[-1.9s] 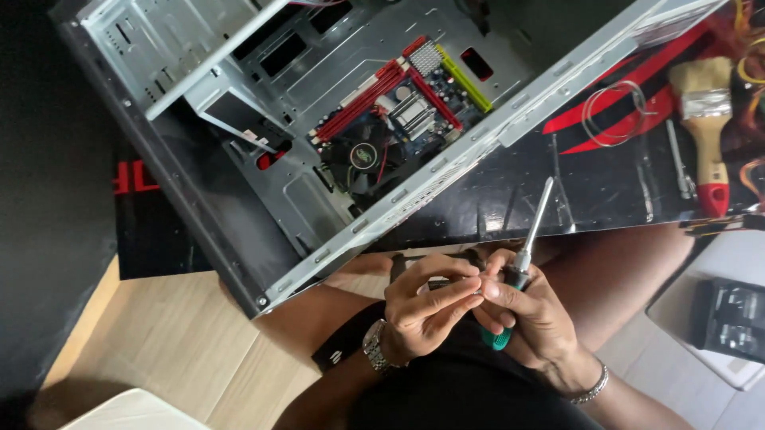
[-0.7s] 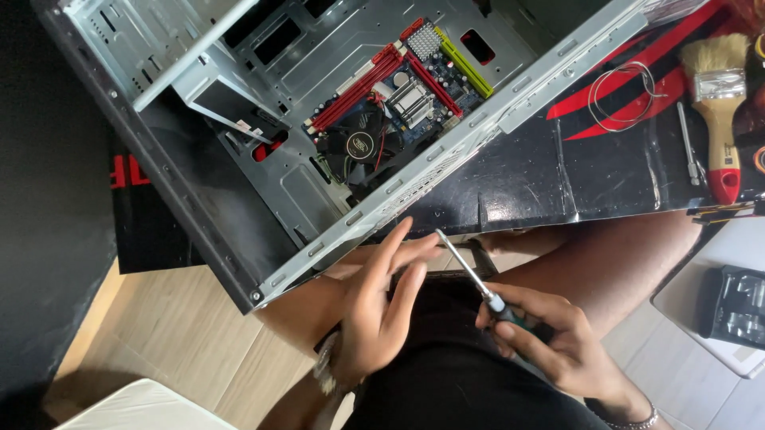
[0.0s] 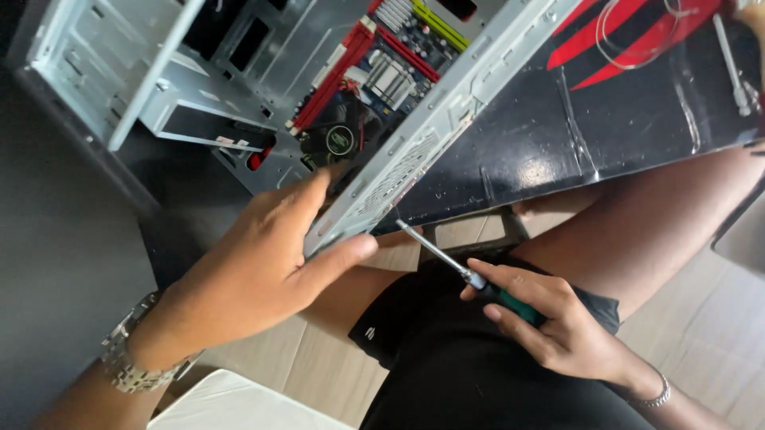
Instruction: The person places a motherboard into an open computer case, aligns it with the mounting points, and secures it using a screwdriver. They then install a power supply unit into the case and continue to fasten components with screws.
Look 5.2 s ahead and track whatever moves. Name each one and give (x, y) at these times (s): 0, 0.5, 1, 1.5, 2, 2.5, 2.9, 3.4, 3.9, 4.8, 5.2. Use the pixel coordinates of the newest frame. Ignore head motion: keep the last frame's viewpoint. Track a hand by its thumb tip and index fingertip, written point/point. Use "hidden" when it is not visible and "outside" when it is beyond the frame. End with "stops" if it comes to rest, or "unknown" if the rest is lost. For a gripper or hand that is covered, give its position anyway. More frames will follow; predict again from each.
green-handled screwdriver: (476, 281) (468, 277) (467, 282) (468, 274) (463, 270) (459, 276) (463, 277) (462, 273) (456, 276) (459, 270) (551, 240)
small silver screw: (398, 221) (389, 219) (389, 227) (390, 216) (390, 211) (388, 211) (390, 207) hidden hidden hidden hidden
left hand: (370, 241)/(368, 201) (364, 229)/(372, 242) (335, 184)/(365, 205) (341, 178)/(365, 198) (341, 176)/(355, 206) (364, 206)/(332, 233) (370, 205)/(317, 229) (370, 204)/(317, 230) (370, 206)/(324, 233) (371, 208)/(312, 229) (339, 211)/(335, 162)
right hand: (490, 311)/(470, 259) (481, 305)/(465, 255) (481, 309)/(463, 259) (482, 304)/(467, 253) (477, 300)/(464, 249) (462, 315)/(470, 292) (477, 305)/(487, 312) (480, 277)/(466, 293) (478, 281)/(458, 309) (465, 287)/(459, 302) (553, 267)/(543, 252)

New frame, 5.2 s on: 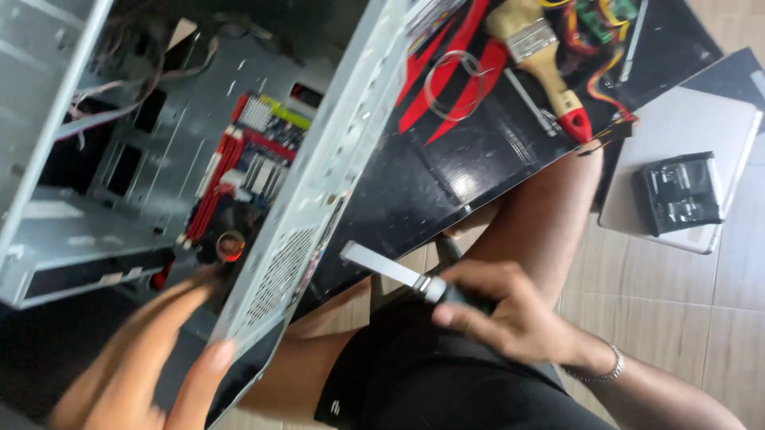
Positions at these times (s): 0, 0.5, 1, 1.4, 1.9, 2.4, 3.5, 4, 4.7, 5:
green-handled screwdriver: (433, 289) (536, 135) (673, 59) (571, 38) (665, 29) (575, 38) hidden hidden (549, 185) (453, 240)
left hand: (222, 333)/(208, 285) (427, 303)/(425, 291) (430, 258)/(427, 251) (410, 243)/(406, 241) (414, 245)/(411, 242) (412, 249)/(406, 245) (394, 266)/(389, 256) (393, 273)/(391, 265) (416, 291)/(413, 278) (406, 294)/(399, 280)
right hand: (438, 315)/(432, 299) (532, 148)/(552, 137) (643, 73)/(678, 58) (560, 62)/(596, 43) (635, 39)/(676, 52) (567, 57)/(612, 43) unknown

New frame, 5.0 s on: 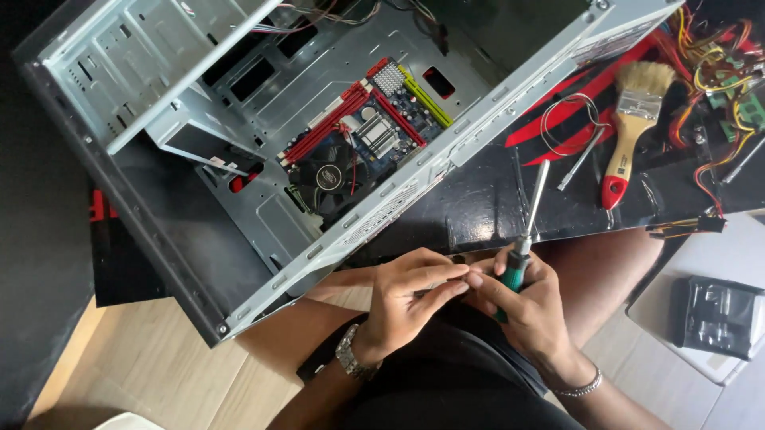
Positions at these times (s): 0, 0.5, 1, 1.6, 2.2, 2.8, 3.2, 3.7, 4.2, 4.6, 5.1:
green-handled screwdriver: (519, 256) (486, 289) (503, 306) (484, 330) (443, 323) (442, 323) (433, 331) (436, 333) (429, 331) (428, 325) (439, 321)
small silver screw: (467, 277) (433, 241) (439, 252) (415, 268) (366, 242) (366, 238) hidden hidden hidden hidden hidden
left hand: (464, 282)/(467, 266) (427, 248)/(430, 241) (422, 249)/(428, 238) (415, 276)/(418, 259) (357, 260)/(382, 238) (368, 271)/(398, 249) (383, 271)/(390, 272) (387, 274)/(393, 281) (390, 277)/(390, 284) (386, 274)/(380, 284) (384, 271)/(401, 277)
right hand: (474, 276)/(502, 275) (489, 310)/(485, 269) (506, 330)/(515, 297) (496, 348)/(481, 318) (456, 347)/(447, 310) (450, 362)/(462, 345) (459, 365)/(445, 393) (472, 359)/(431, 346) (437, 383)/(445, 397) (434, 374)/(433, 379) (473, 359)/(445, 355)

